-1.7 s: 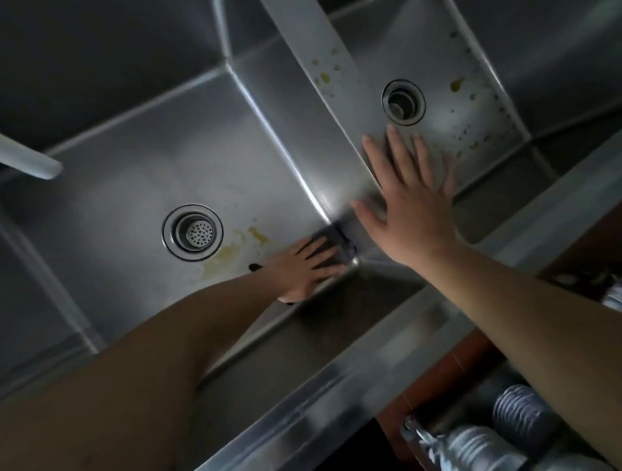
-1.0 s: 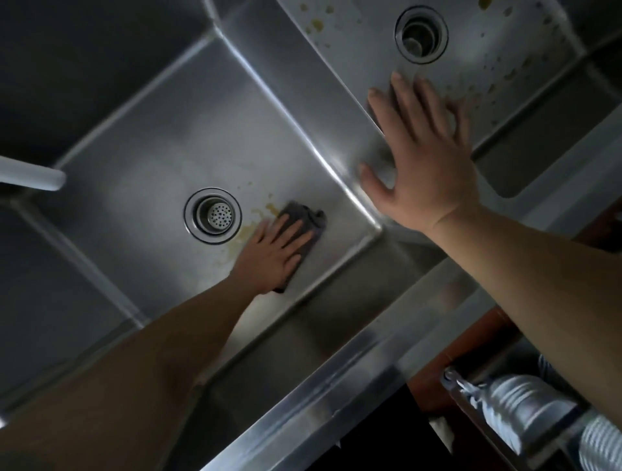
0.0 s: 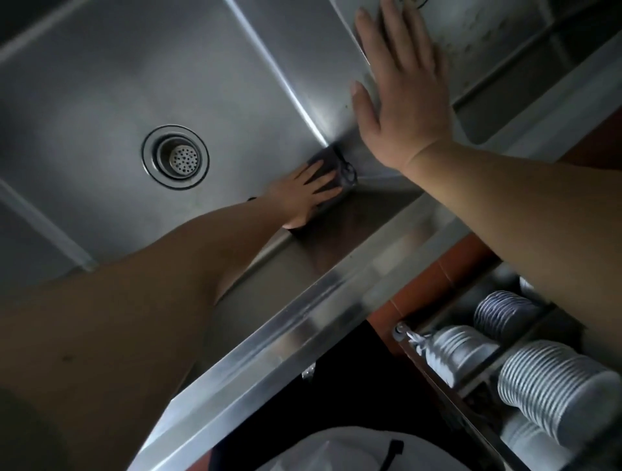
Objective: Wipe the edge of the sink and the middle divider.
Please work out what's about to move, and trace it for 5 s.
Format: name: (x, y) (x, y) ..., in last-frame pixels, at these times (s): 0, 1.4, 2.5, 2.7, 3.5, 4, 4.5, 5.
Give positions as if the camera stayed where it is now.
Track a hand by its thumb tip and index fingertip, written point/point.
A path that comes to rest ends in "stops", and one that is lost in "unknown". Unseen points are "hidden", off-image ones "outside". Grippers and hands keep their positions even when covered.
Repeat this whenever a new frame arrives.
dark gray cleaning cloth: (319, 182) (299, 183) (185, 250) (190, 243) (161, 254) (123, 95) (240, 166) (273, 243)
left hand: (321, 206)/(338, 184) (331, 199)/(351, 178) (206, 267)/(200, 267) (201, 256)/(186, 253) (196, 276)/(155, 260) (146, 137)/(114, 98) (241, 226)/(240, 177) (272, 258)/(251, 199)
right hand: (359, 81)/(369, 13) (358, 85)/(369, 14) (218, 270)/(196, 255) (234, 257)/(194, 243) (209, 261)/(171, 258) (179, 119)/(135, 98) (260, 180)/(247, 167) (279, 236)/(247, 234)

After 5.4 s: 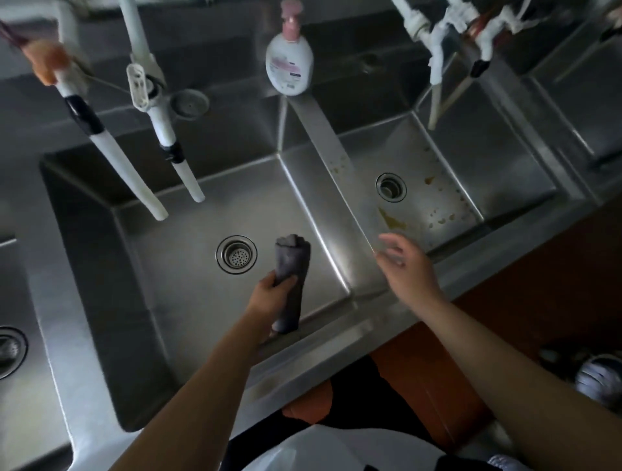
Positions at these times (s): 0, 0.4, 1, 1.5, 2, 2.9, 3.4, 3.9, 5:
dark gray cleaning cloth: (291, 279) (301, 260) (344, 252) (338, 260) (320, 203) (309, 119) (370, 225) (398, 282) (316, 221)
left hand: (295, 279)/(293, 280) (306, 251)/(302, 253) (346, 253)/(351, 256) (321, 245)/(323, 252) (313, 188)/(318, 189) (330, 120)/(325, 105) (394, 237)/(388, 218) (430, 316)/(436, 290) (293, 326)/(292, 333)
right hand: (374, 249)/(376, 233) (352, 196)/(358, 175) (344, 196)/(348, 174) (344, 195)/(348, 172) (345, 193)/(348, 172) (350, 195)/(349, 175) (417, 207)/(408, 192) (417, 275)/(404, 271) (309, 231)/(309, 227)

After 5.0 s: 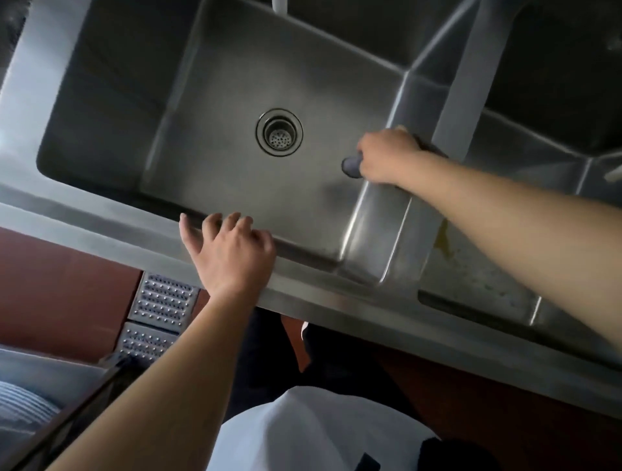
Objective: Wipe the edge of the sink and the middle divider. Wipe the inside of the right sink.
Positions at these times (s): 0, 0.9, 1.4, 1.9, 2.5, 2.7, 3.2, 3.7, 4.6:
dark gray cleaning cloth: (374, 161) (352, 260) (317, 262) (451, 317) (521, 333) (508, 298) (501, 146) (449, 143) (449, 176)
left hand: (255, 230)/(251, 236) (255, 231)/(249, 229) (249, 231)/(247, 208) (312, 278)/(316, 246) (442, 193)/(450, 147) (473, 132)/(478, 86) (486, 124)/(490, 87) (477, 123)/(484, 86) (480, 123)/(483, 86)
right hand: (358, 163)/(362, 161) (335, 253)/(336, 261) (330, 292)/(292, 257) (466, 346)/(424, 314) (513, 326)/(506, 326) (519, 292)/(520, 305) (502, 152)/(493, 149) (419, 143)/(429, 123) (428, 189)/(431, 165)

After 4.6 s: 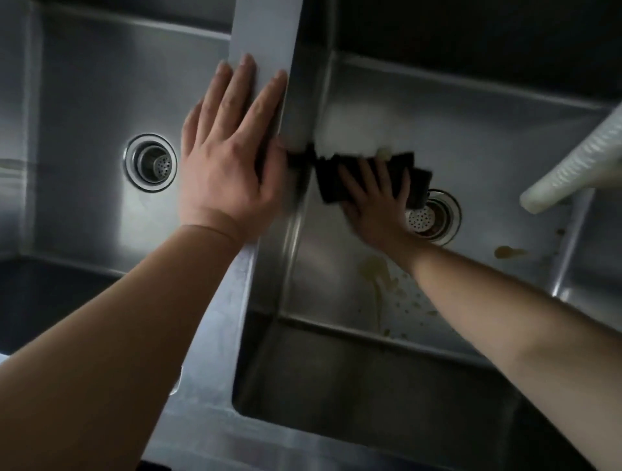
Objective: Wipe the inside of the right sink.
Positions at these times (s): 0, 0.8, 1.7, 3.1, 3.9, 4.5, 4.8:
dark gray cleaning cloth: (371, 180) (356, 99) (268, 389) (357, 188) (367, 304) (500, 319) (522, 198)
left hand: (276, 137)/(271, 72) (274, 136)/(270, 72) (273, 138)/(274, 71) (366, 217)/(367, 181) (350, 323)/(364, 319) (488, 346)/(512, 342) (526, 224)/(544, 196)
right hand: (344, 202)/(344, 168) (355, 92)/(363, 87) (288, 407)/(272, 399) (493, 421)/(497, 403) (602, 438)/(608, 393) outside outside

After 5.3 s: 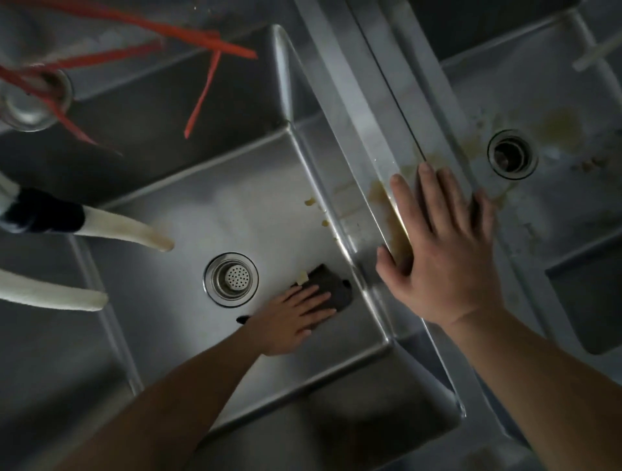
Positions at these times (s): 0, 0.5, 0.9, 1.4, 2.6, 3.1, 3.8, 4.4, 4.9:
dark gray cleaning cloth: (313, 296) (266, 166) (325, 257) (332, 267) (332, 301) (319, 242) (393, 241) (359, 138) (437, 329)
left hand: (311, 330)/(330, 306) (297, 175)/(273, 155) (344, 279)/(340, 244) (319, 308)/(346, 283) (342, 311)/(332, 286) (310, 246)/(304, 230) (381, 288)/(388, 237) (345, 179)/(349, 122) (417, 361)/(440, 302)
right hand: (385, 243)/(405, 174) (388, 244)/(407, 176) (386, 244)/(406, 175) (386, 247)/(405, 177) (385, 246)/(403, 175) (427, 255)/(437, 179) (443, 315)/(464, 256) (453, 315)/(468, 260) (463, 327)/(467, 262)

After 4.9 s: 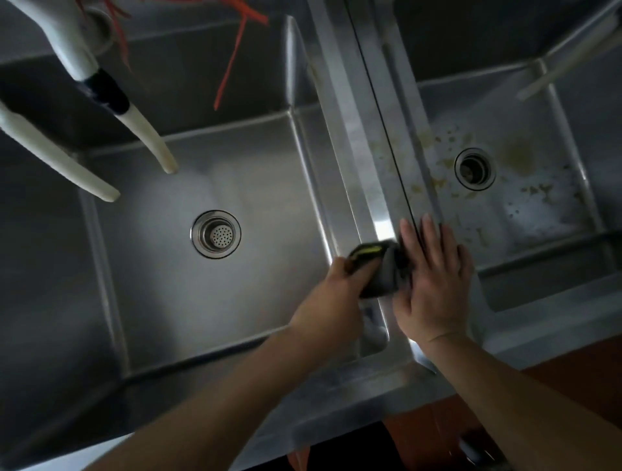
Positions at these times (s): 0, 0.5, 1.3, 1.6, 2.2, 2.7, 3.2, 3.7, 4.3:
dark gray cleaning cloth: (377, 270) (274, 142) (297, 105) (318, 91) (351, 214) (347, 364) (437, 291) (374, 112) (422, 283)
left hand: (358, 294)/(383, 250) (270, 152)/(269, 123) (296, 116)/(301, 87) (301, 118)/(310, 75) (332, 233)/(360, 204) (329, 357)/(364, 296) (345, 336)/(339, 294) (273, 393)/(241, 363) (275, 386)/(248, 358)
right hand: (397, 271)/(408, 224) (407, 265)/(410, 226) (404, 266)/(409, 224) (403, 266)/(410, 224) (400, 271)/(405, 230) (370, 336)/(344, 305) (427, 267)/(476, 210) (335, 146)/(363, 75) (395, 332)/(411, 261)

